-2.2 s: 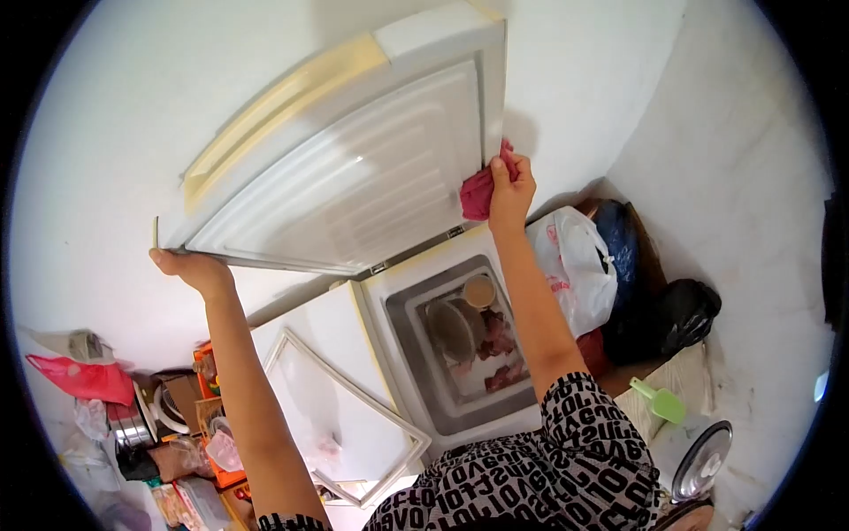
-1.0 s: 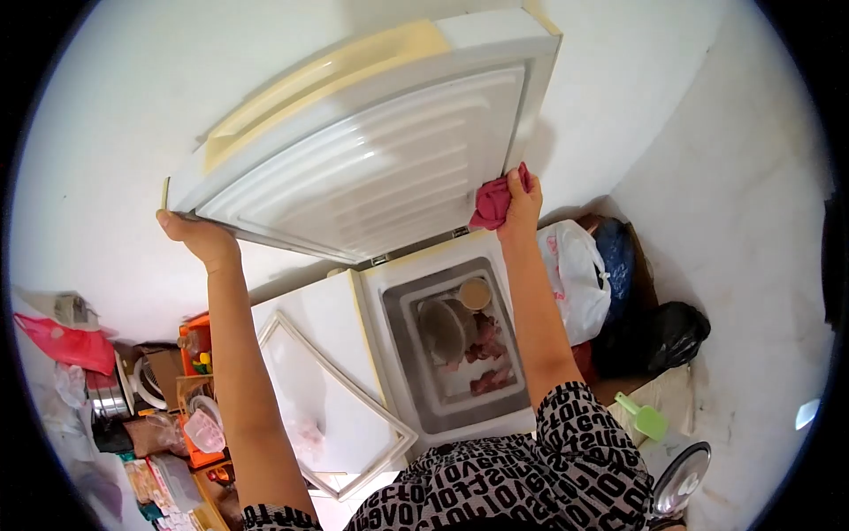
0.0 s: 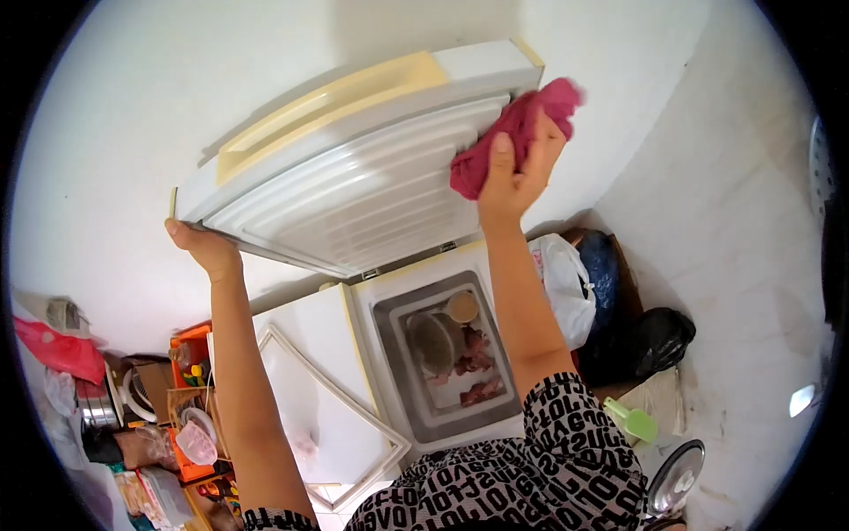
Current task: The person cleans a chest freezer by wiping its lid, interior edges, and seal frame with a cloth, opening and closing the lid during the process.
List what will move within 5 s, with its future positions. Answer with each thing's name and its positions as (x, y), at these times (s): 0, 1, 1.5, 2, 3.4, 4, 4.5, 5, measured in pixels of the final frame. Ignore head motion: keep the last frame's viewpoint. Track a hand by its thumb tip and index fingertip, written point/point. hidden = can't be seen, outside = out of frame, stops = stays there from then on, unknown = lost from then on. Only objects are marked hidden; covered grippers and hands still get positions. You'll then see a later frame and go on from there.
pink cloth: (511, 133) (486, 74) (508, 88) (495, 93) (238, 170) (287, 111) (459, 123) (185, 224)
white chest freezer lid: (371, 179) (356, 185) (349, 193) (348, 197) (342, 197) (323, 209) (299, 222) (298, 222)
left hand: (165, 222)/(186, 188) (182, 208)/(198, 178) (181, 207)/(201, 172) (180, 204)/(200, 170) (175, 207)/(198, 180) (175, 207)/(200, 179) (168, 222)/(198, 187) (167, 219)/(193, 187)
right hand: (501, 137)/(530, 109) (497, 68)/(497, 42) (502, 76)/(507, 49) (492, 75)/(501, 53) (237, 230)/(197, 218) (266, 123)/(278, 116) (470, 39)/(466, 40) (176, 226)/(159, 206)

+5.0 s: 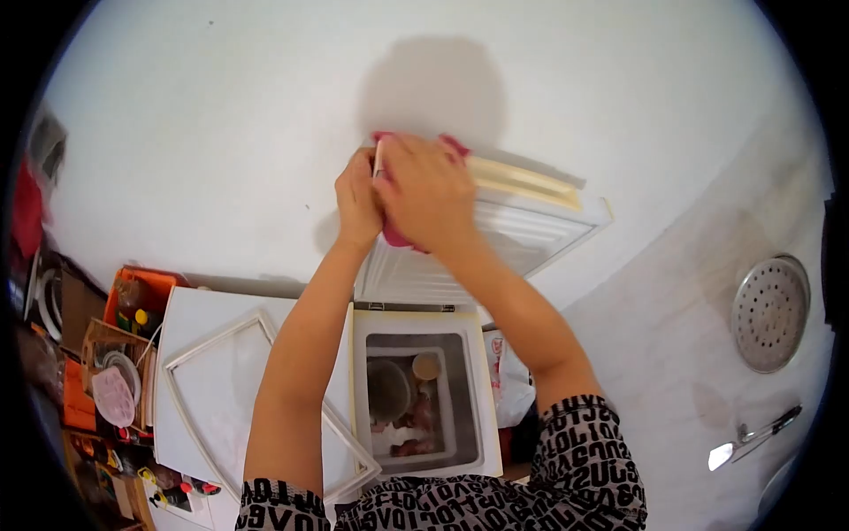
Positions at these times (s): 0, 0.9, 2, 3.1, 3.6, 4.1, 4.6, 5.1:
pink cloth: (405, 179) (386, 237) (400, 234) (366, 291) (358, 289) stops
white chest freezer lid: (471, 236) (460, 230) (473, 219) (455, 220) (458, 219) (457, 221) stops
left hand: (346, 156)/(381, 151) (425, 303)/(404, 270) (384, 212)/(372, 198) (368, 281)/(352, 282) (361, 275)/(354, 272) (363, 269)/(355, 266) (360, 275)/(355, 271) (388, 290)/(375, 282)
right hand: (386, 173)/(390, 146) (387, 263)/(367, 240) (540, 195)/(548, 173) (553, 198)/(551, 176) stops

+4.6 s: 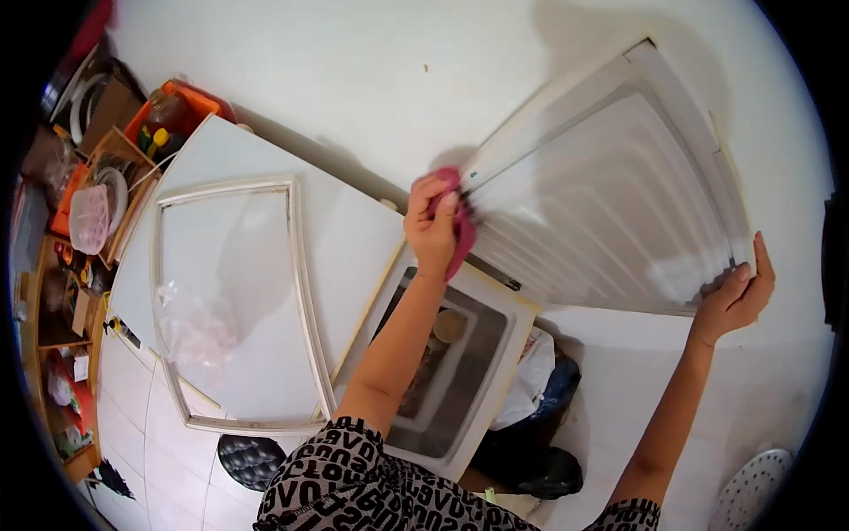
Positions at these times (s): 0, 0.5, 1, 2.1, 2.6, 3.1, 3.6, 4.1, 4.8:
pink cloth: (452, 216) (436, 214) (499, 145) (607, 135) (599, 133) (626, 196) (630, 209) (587, 152) (572, 180)
white chest freezer lid: (610, 202) (611, 200) (618, 191) (672, 234) (673, 241) (678, 253) (693, 269) (689, 265) (707, 275)
left hand: (457, 196)/(452, 187) (472, 231)/(462, 212) (550, 191)/(545, 153) (649, 193)/(676, 165) (622, 172)/(657, 153) (644, 226)/(675, 226) (643, 233)/(675, 240) (602, 210)/(640, 211) (588, 221)/(595, 215)
right hand: (749, 262)/(757, 240) (753, 264)/(759, 242) (752, 261)/(758, 241) (749, 262)/(764, 252) (750, 269)/(760, 256) (748, 275)/(758, 263) (749, 278)/(763, 268) (746, 271)/(757, 265) (780, 278)/(767, 260)

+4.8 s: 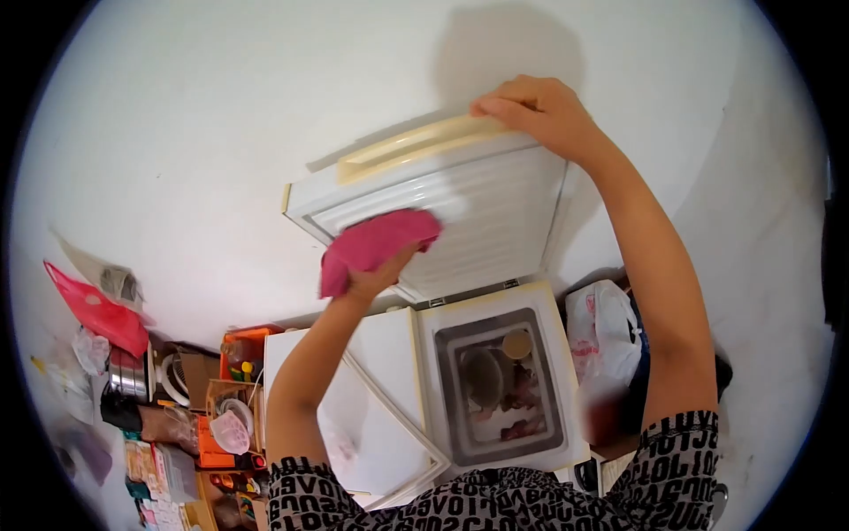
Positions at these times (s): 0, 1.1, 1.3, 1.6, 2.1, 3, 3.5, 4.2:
pink cloth: (375, 244) (448, 285) (497, 282) (474, 297) (413, 306) (421, 386) (417, 402) (421, 446)
white chest freezer lid: (444, 206) (469, 208) (475, 202) (476, 203) (465, 212) (431, 253) (429, 277) (419, 320)
left hand: (410, 245)/(413, 237) (435, 281)/(438, 273) (449, 288)/(450, 281) (448, 296)/(448, 290) (423, 300)/(423, 294) (398, 360)/(417, 351) (400, 377)/(418, 361) (420, 432)/(435, 422)
right hand: (488, 112)/(486, 114) (500, 123)/(505, 115) (500, 117)/(512, 116) (498, 118)/(519, 119) (503, 118)/(521, 125) (506, 139)/(505, 127) (529, 182)/(525, 164) (424, 420)/(438, 379)

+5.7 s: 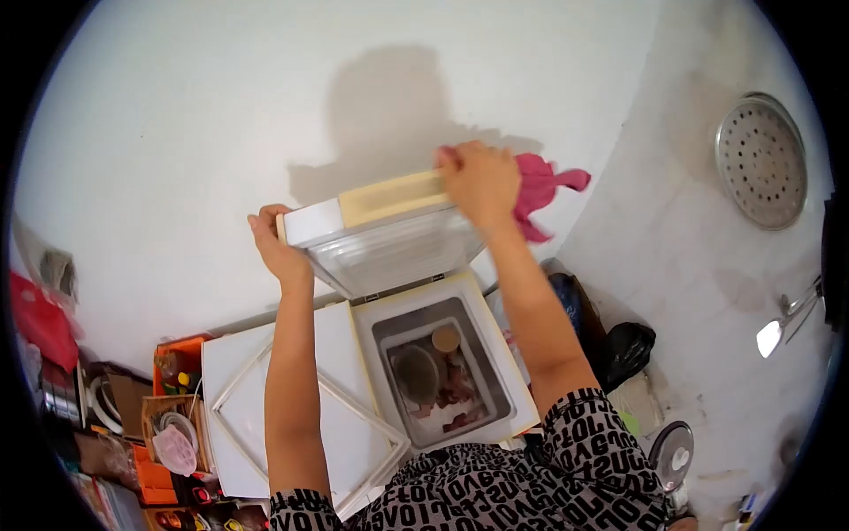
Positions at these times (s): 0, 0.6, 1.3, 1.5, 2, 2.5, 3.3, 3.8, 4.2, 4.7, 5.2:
pink cloth: (531, 186) (514, 199) (477, 182) (517, 188) (507, 165) (470, 269) (485, 246) (482, 242) (474, 249) (478, 245) (472, 251)
white chest freezer lid: (395, 236) (394, 235) (391, 220) (397, 203) (397, 188) (408, 194) stops
left hand: (249, 216)/(288, 215) (252, 221)/(288, 221) (247, 201)/(279, 198) (250, 177)/(278, 173) (248, 168)/(272, 163) (254, 166)/(276, 152) (257, 168)/(270, 151) (255, 171)/(269, 154) (252, 171)/(265, 155) (250, 172)/(262, 160) (248, 175)/(260, 161)
right hand: (454, 160)/(458, 159) (426, 176)/(431, 168) (471, 182)/(494, 151) (478, 184)/(501, 163) (484, 161)/(492, 145) (463, 270)/(465, 260) (486, 225)/(488, 220) (486, 216)/(486, 210) (483, 219)/(485, 213) stops

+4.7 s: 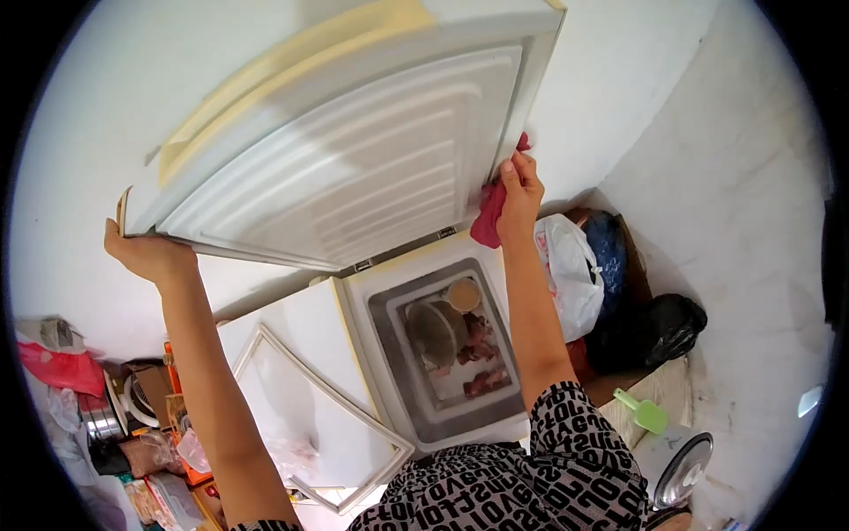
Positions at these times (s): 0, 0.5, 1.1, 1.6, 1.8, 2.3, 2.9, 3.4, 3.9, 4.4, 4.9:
pink cloth: (492, 208) (484, 214) (483, 217) (481, 220) (480, 218) (479, 223) (485, 220) (480, 217) (475, 222) (472, 221) (473, 212)
white chest freezer lid: (365, 149) (360, 150) (349, 158) (346, 163) (341, 166) (341, 171) (343, 168) stops
left hand: (112, 221)/(131, 184) (113, 224)/(131, 186) (116, 222)/(131, 189) (124, 217)/(141, 192) (121, 214)/(138, 197) (126, 213)/(144, 195) (116, 218)/(136, 201) (120, 216)/(137, 201) (128, 207)/(147, 201) (143, 202)/(160, 190) (154, 193)/(154, 186)
right hand: (501, 163)/(503, 149) (496, 169)/(500, 155) (499, 165)/(500, 155) (499, 163)/(495, 151) (496, 164)/(493, 154) (494, 167)/(495, 157) (494, 182)/(500, 184) (501, 165)/(502, 169) (496, 165)/(494, 167) (493, 163)/(483, 173) (492, 153)/(484, 165)

